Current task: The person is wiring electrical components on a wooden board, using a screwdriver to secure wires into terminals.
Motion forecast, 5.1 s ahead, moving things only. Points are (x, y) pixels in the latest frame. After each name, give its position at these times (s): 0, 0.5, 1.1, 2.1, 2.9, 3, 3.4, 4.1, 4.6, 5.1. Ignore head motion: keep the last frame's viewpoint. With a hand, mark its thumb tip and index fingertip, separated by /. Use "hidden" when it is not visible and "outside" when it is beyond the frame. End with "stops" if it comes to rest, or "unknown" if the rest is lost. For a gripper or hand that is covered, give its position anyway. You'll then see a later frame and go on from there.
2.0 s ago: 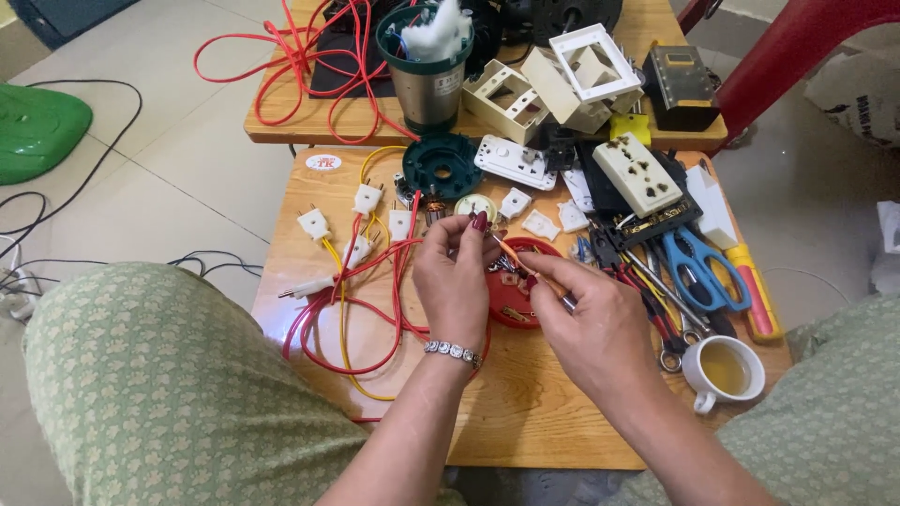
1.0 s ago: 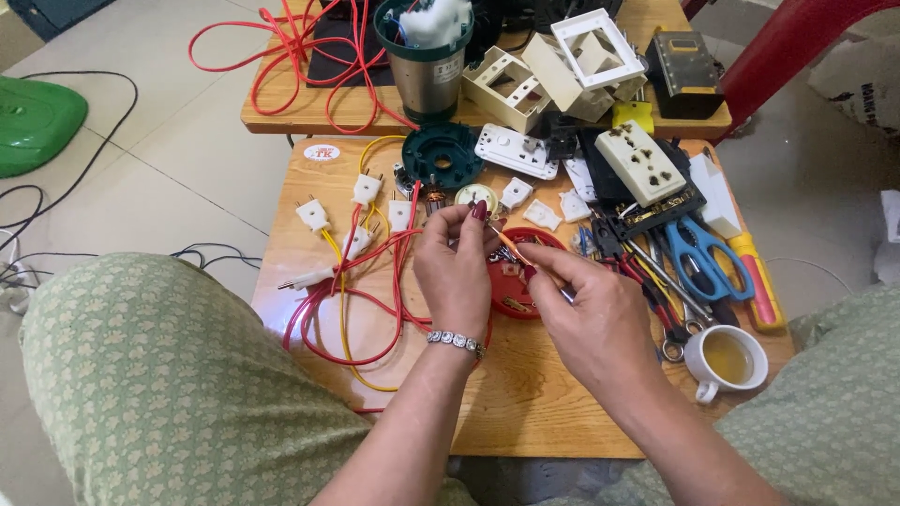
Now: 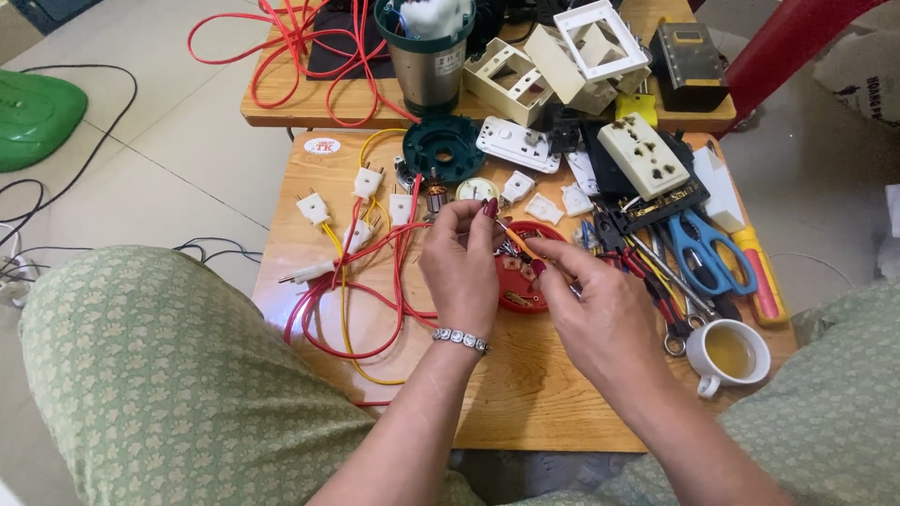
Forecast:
small metal plug pin on red wire: (487, 202) (494, 204) (497, 202) (500, 202) (498, 202) (497, 203) (498, 202) stops
right hand: (550, 274)/(535, 244) (552, 275)/(540, 251) (547, 283)/(533, 263) (550, 267)/(526, 252) (547, 271)/(523, 258) (534, 283)/(526, 254) (542, 277)/(523, 261) (544, 283)/(525, 271) (542, 289)/(532, 277) (530, 284)/(531, 267)

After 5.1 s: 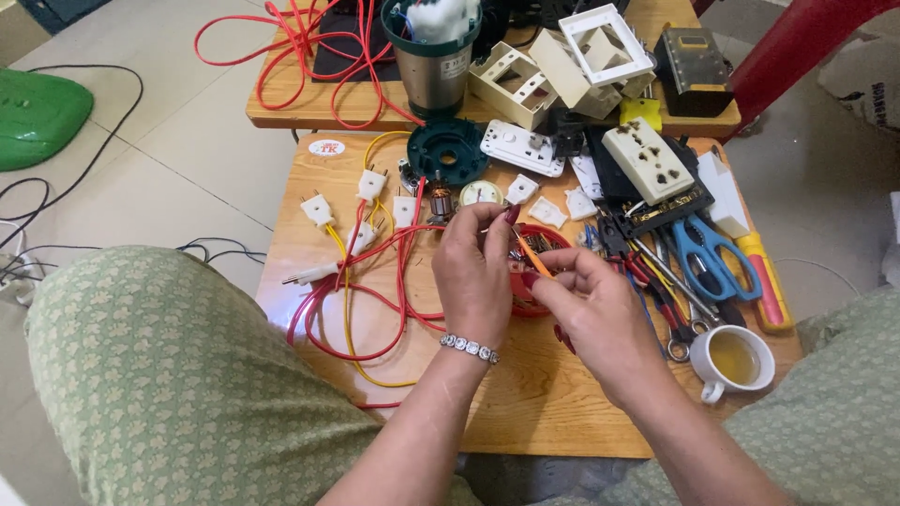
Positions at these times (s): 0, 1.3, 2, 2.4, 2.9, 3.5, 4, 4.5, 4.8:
orange-handled screwdriver: (546, 275) (548, 288) (545, 278) (559, 297) (564, 293) (555, 290) (552, 287) (546, 275) (546, 278)
right hand: (536, 286)/(536, 269) (548, 267)/(530, 270) (545, 285)/(535, 272) (550, 264)/(530, 271) (555, 260)/(535, 270) (552, 269)/(537, 266) (555, 270)/(539, 268) (546, 293)/(538, 264) (554, 276)/(540, 263)

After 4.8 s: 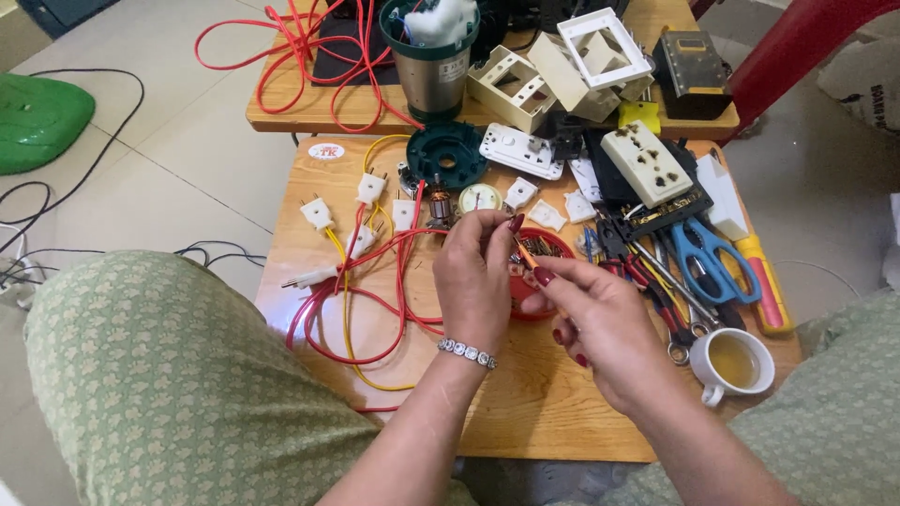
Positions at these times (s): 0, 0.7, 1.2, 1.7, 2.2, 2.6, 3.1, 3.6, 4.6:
orange-handled screwdriver: (544, 280) (542, 276) (543, 275) (544, 274) (542, 277) (552, 294) (557, 298) stops

